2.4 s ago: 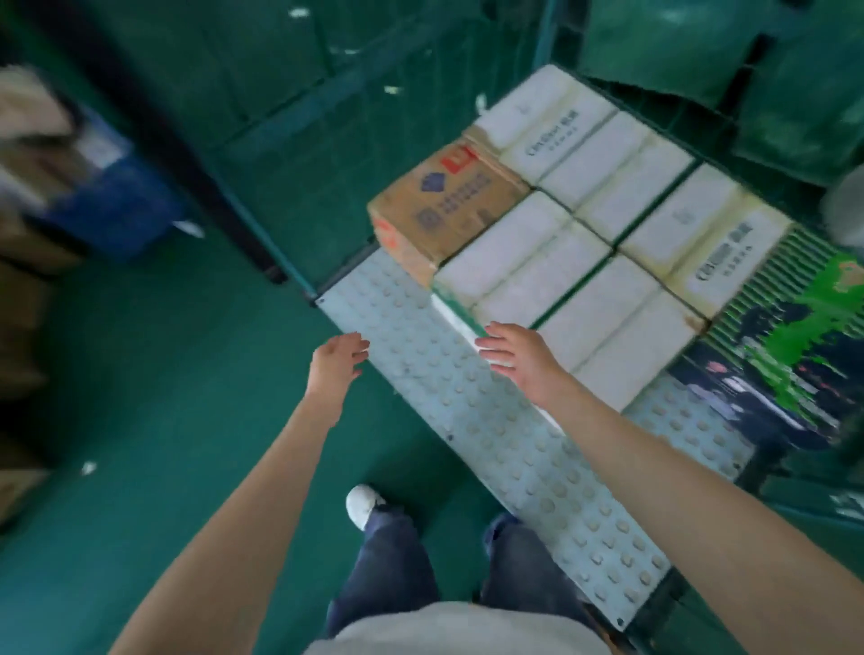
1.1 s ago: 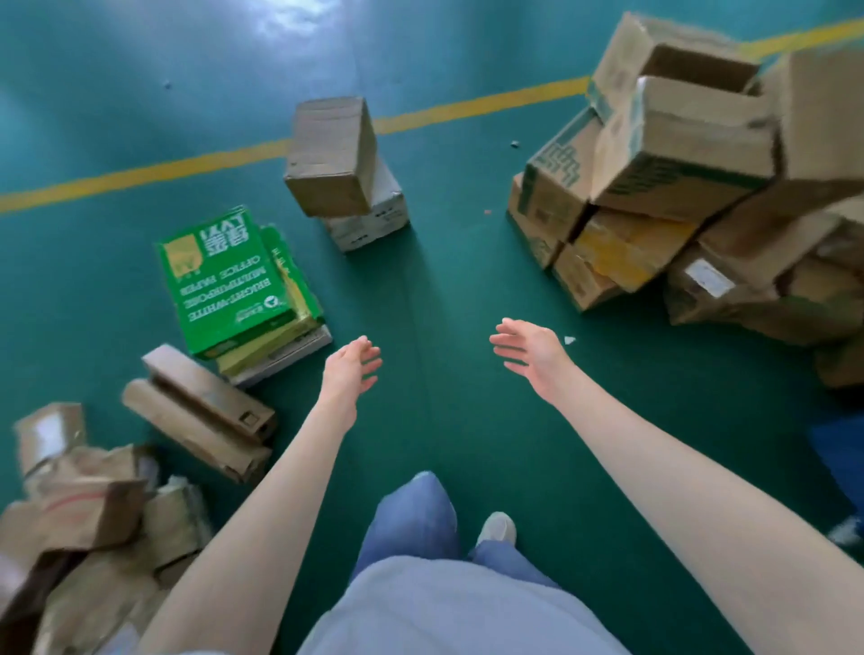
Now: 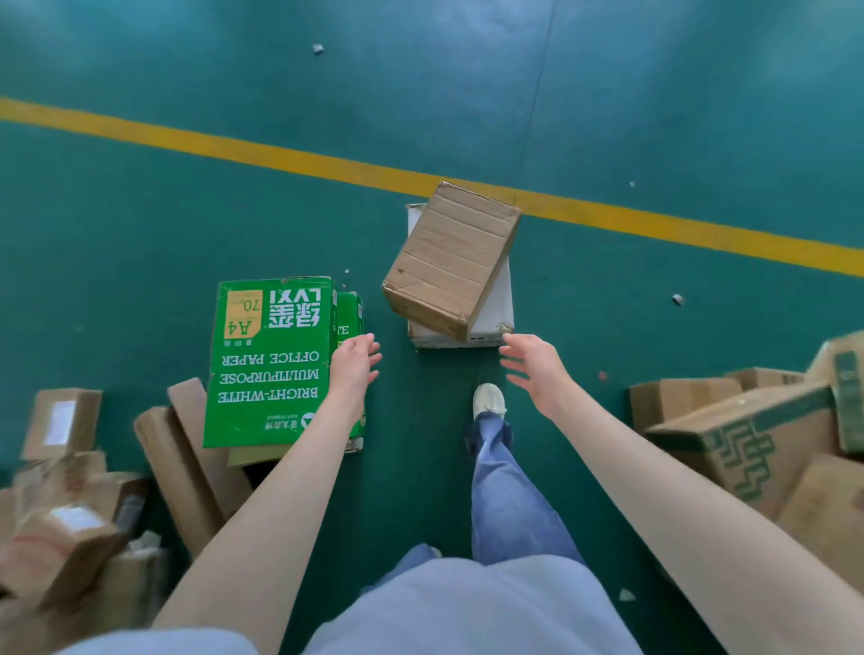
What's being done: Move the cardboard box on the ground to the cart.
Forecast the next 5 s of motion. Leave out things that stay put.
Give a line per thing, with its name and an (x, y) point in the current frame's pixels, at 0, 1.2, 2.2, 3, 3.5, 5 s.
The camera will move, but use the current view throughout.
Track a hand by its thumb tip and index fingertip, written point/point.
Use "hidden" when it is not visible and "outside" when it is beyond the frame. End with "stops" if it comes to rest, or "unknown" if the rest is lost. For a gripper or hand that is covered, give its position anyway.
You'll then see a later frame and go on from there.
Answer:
plain brown cardboard box: (452, 259) (447, 259) (354, 302) outside outside outside
left hand: (367, 340)/(373, 340) (419, 298)/(406, 310) (313, 359)/(291, 390) outside outside outside
right hand: (503, 340)/(501, 343) (489, 224)/(506, 202) (417, 238)/(424, 216) outside outside outside

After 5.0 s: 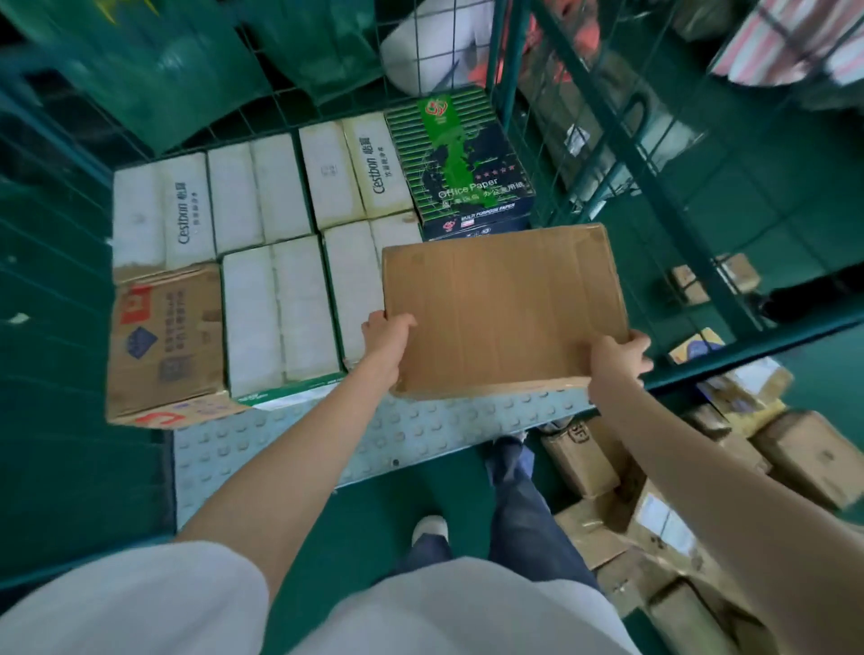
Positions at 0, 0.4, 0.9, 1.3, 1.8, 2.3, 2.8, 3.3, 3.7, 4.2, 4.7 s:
plain brown cardboard box: (502, 311) (508, 292) (498, 283) (490, 271) (489, 282) (488, 273) (492, 262) (492, 262) (492, 262) (492, 262) hidden
left hand: (415, 322)/(398, 318) (460, 248)/(437, 255) (465, 254)/(431, 258) (470, 267)/(430, 247) (474, 299)/(440, 256) (461, 256)/(446, 251) (453, 241)/(461, 243) (491, 307)/(495, 316) (626, 507)/(624, 514) outside outside
right hand: (611, 349)/(632, 337) (614, 276)/(636, 273) (599, 250)/(610, 230) (560, 256)/(586, 239) (533, 278)/(559, 256) (545, 264)/(556, 265) (568, 272)/(560, 278) (571, 391)/(561, 393) outside outside outside

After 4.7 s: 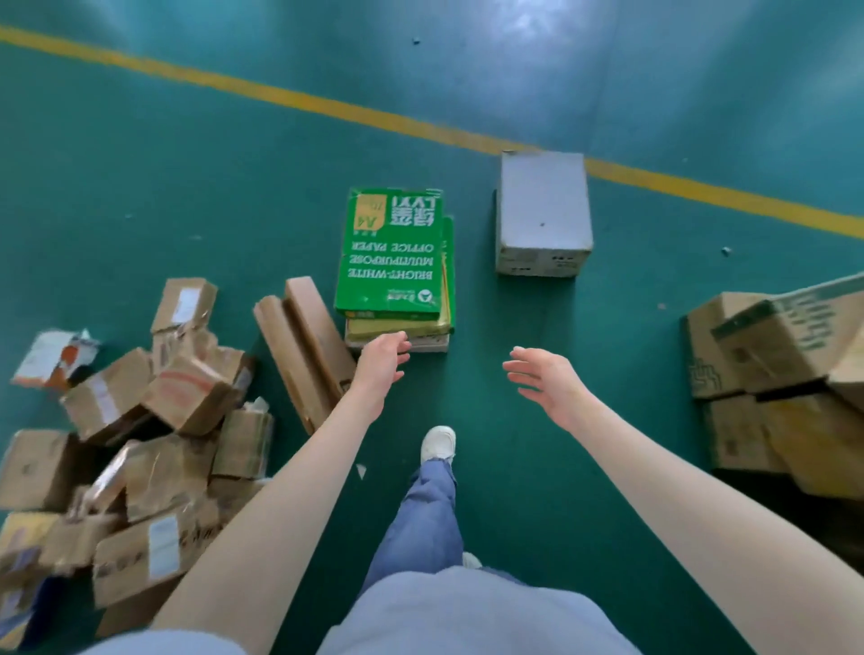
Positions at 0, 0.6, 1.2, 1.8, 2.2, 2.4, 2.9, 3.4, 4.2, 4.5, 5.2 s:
white cardboard box: (543, 213) (543, 213) (543, 213) (543, 213) (538, 206) (538, 211) (552, 190) (557, 152) (393, 297) (351, 452) outside
left hand: (398, 333)/(409, 336) (468, 190)/(476, 201) (554, 133)/(551, 145) (530, 173)/(520, 179) (519, 236)/(499, 227) (517, 243)/(499, 233) (528, 183)/(525, 171) (537, 136)/(521, 131) (445, 347)/(404, 348) (433, 531)/(407, 539) outside
right hand: (515, 353)/(509, 357) (578, 216)/(574, 222) (658, 142)/(656, 150) (606, 174)/(617, 180) (576, 234)/(599, 232) (574, 241)/(585, 241) (599, 190)/(605, 195) (627, 143)/(630, 149) (462, 231)/(451, 228) (392, 361)/(372, 349) outside

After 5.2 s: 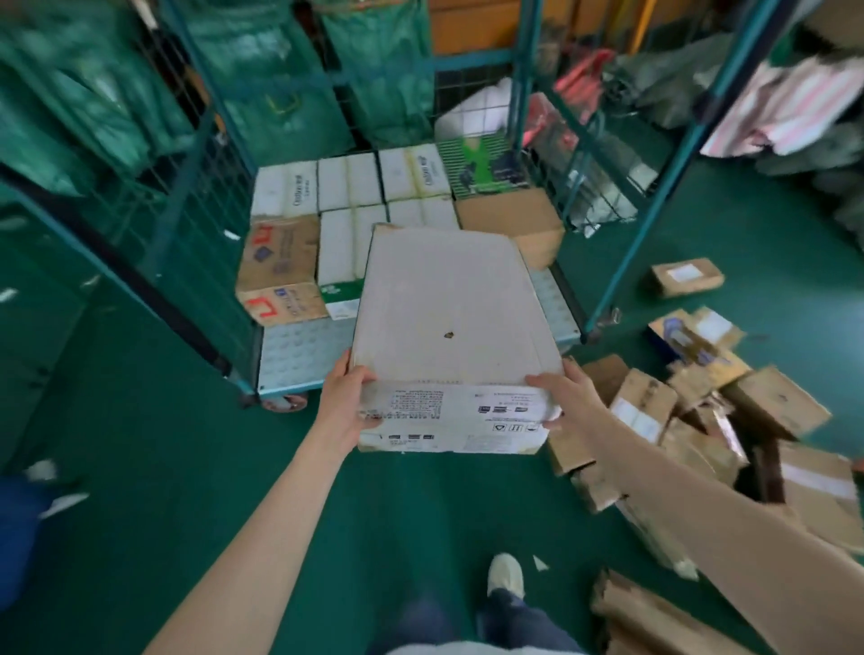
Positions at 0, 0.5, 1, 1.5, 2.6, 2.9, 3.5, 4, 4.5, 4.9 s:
white cardboard box: (452, 335) (368, 231) (316, 161) (292, 135) (269, 153) (265, 152) (261, 150) (254, 138) (265, 149) (265, 149)
left hand: (374, 381)/(370, 347) (312, 279)/(303, 249) (264, 197)/(260, 179) (250, 161)/(244, 149) (238, 188)/(229, 200) (233, 191)/(229, 207) (223, 190)/(219, 199) (231, 179)/(236, 178) (206, 193)/(217, 191) (178, 283)/(183, 283)
right hand: (527, 381)/(541, 361) (436, 260)/(449, 244) (368, 186)/(381, 178) (339, 157)/(345, 151) (299, 183)/(315, 172) (296, 177)/(315, 172) (298, 174)/(307, 170) (293, 170)/(305, 172) (276, 175)/(280, 184) (227, 226)/(235, 240)

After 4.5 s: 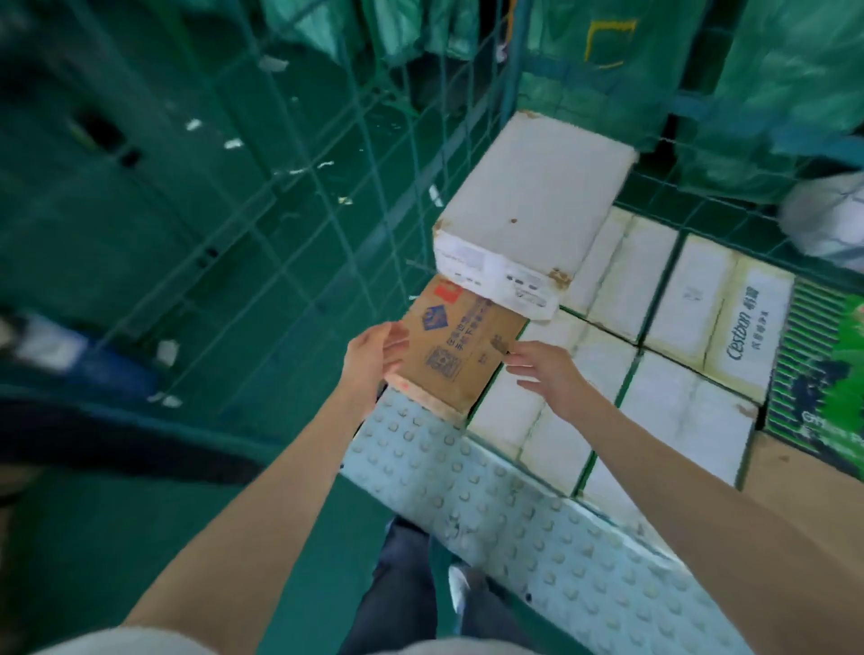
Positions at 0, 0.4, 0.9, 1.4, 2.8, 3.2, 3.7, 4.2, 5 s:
left hand: (387, 329)/(405, 331) (242, 523)/(259, 504) outside outside outside outside outside outside (93, 613)/(110, 553)
right hand: (509, 345)/(506, 351) (367, 458)/(372, 458) outside outside outside outside outside outside outside

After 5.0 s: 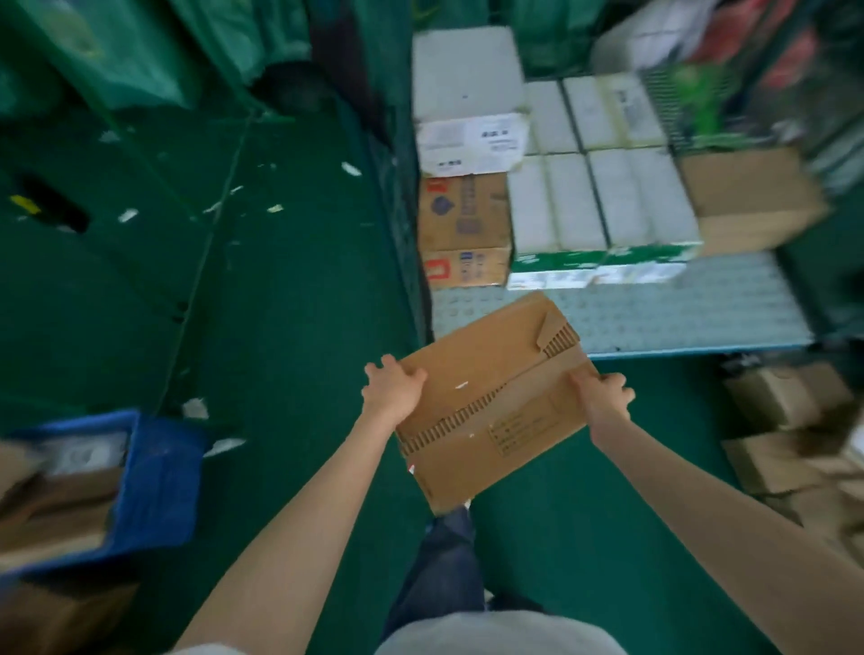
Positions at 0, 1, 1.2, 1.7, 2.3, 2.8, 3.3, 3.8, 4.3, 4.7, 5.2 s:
brown box with torn tape strip: (494, 398) (549, 187) (520, 169) (477, 144) (471, 144) (475, 156) (475, 156) hidden hidden hidden hidden
left hand: (418, 368)/(386, 358) (493, 180)/(472, 177) (471, 160)/(453, 156) (458, 155)/(438, 133) (459, 148)/(440, 137) (452, 165)/(455, 172) (417, 388)/(419, 386) outside outside outside outside
right hand: (579, 369)/(606, 380) (615, 165)/(623, 172) (584, 155)/(589, 165) (520, 168)/(527, 165) (527, 159)/(532, 164) (526, 155)/(522, 168) (455, 313)/(453, 322) outside outside outside outside

